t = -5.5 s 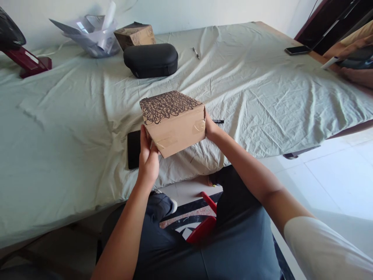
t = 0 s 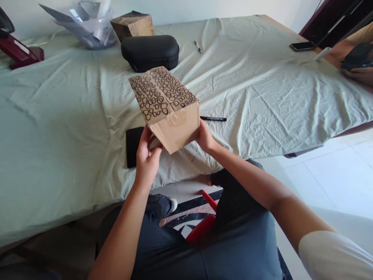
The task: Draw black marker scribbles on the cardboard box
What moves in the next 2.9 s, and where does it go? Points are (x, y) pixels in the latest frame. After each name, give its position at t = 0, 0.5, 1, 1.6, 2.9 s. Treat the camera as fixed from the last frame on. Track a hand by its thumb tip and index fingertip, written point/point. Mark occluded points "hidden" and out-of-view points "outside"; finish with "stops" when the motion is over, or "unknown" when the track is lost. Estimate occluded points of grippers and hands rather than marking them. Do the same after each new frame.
cardboard box with black scribbles: (165, 108) (165, 109) (164, 108) (148, 101) (173, 121)
left hand: (166, 140)/(152, 124) (164, 141)/(152, 124) (162, 139)/(153, 128) (124, 129)/(142, 125) unknown
right hand: (195, 113)/(179, 113) (193, 113)/(179, 112) (192, 115)/(177, 111) (186, 136)/(186, 98) (191, 153)/(181, 140)

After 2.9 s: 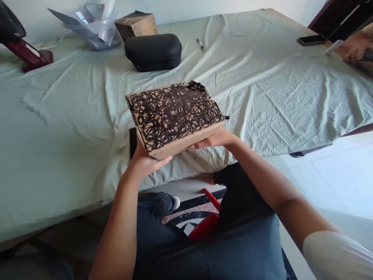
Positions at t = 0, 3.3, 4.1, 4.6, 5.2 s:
cardboard box with black scribbles: (175, 119) (168, 109) (165, 108) (163, 112) (156, 115)
right hand: (192, 152)/(183, 138) (188, 136)/(192, 95) (195, 151)/(194, 97) (193, 152)/(187, 98) (190, 153)/(184, 99)

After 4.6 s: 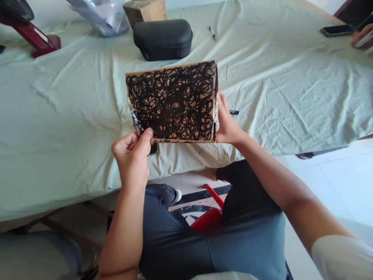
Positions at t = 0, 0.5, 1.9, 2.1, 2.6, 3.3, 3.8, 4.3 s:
cardboard box with black scribbles: (173, 103) (165, 106) (178, 102) (172, 109) (167, 107) (156, 99) (155, 98) (160, 95)
black marker: (234, 112) (234, 112) (234, 112) (234, 112) (217, 113) (218, 112) (229, 116) (310, 78)
black marker cap: hidden hidden hidden hidden (209, 113) (211, 105) (216, 109) (216, 109)
left hand: (158, 129)/(130, 155) (153, 130)/(127, 156) (148, 130)/(153, 131) (161, 138)/(150, 124) (170, 144)/(139, 127) (179, 133)/(143, 131) (189, 130)/(147, 132) (197, 130)/(152, 129)
right hand: (201, 146)/(197, 90) (197, 147)/(194, 91) (205, 123)/(195, 92) (203, 132)/(196, 93) (214, 115)/(210, 112) (208, 112)/(214, 109) (222, 111)/(218, 110) (280, 10)/(249, 60)

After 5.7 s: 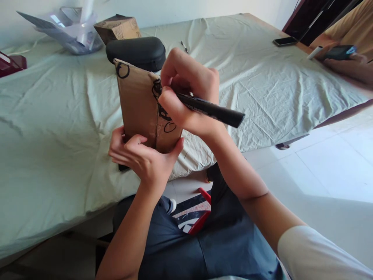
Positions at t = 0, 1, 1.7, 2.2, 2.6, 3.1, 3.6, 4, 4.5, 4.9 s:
cardboard box with black scribbles: (146, 107) (167, 110) (166, 109) (169, 110) (172, 111) (173, 111) (173, 111) (172, 110) (168, 108) (161, 106)
black marker: (204, 107) (249, 50) (250, 73) (271, 55) (257, 65) (262, 59) (261, 67) (235, 140) (220, 143) (227, 137)
left hand: (188, 141)/(145, 144) (193, 144)/(161, 142) (194, 143)/(163, 142) (194, 145)/(163, 144) (195, 145)/(167, 144) (198, 145)/(167, 145) (196, 144)/(167, 143) (194, 143)/(162, 143) (191, 143)/(158, 143) (191, 143)/(153, 143)
right hand: (153, 93)/(169, 95) (181, 74)/(212, 91) (182, 83)/(204, 96) (196, 93)/(211, 104) (186, 99)/(216, 104) (195, 86)/(223, 96) (196, 82)/(219, 99) (207, 117)/(208, 121) (196, 124)/(195, 126) (212, 115)/(207, 124)

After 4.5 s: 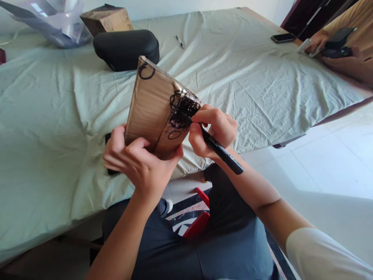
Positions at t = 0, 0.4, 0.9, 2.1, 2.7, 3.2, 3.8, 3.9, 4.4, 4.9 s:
cardboard box with black scribbles: (160, 107) (152, 105) (132, 103) (127, 104) stops
black marker: (217, 148) (224, 141) (223, 110) (195, 119) (192, 115) (189, 114) (199, 105) (202, 104) (200, 110) (199, 115)
black marker cap: hidden hidden (187, 113) (187, 113) (183, 110) (182, 109) (201, 89) (206, 89) (199, 108) (189, 117)
left hand: (186, 145)/(150, 146) (186, 145)/(143, 146) (171, 145)/(130, 152) (157, 139)/(122, 142) (156, 140)/(122, 143) (156, 140)/(123, 143) (156, 140)/(123, 144) (156, 140)/(123, 143) stops
right hand: (190, 126)/(189, 129) (208, 116)/(203, 126) (198, 96)/(201, 106) (200, 125)/(194, 120) (194, 118)/(188, 112) (185, 114)/(186, 113) (201, 87)/(198, 99) (208, 86)/(197, 97) (203, 91)/(200, 114) (182, 119)/(190, 120)

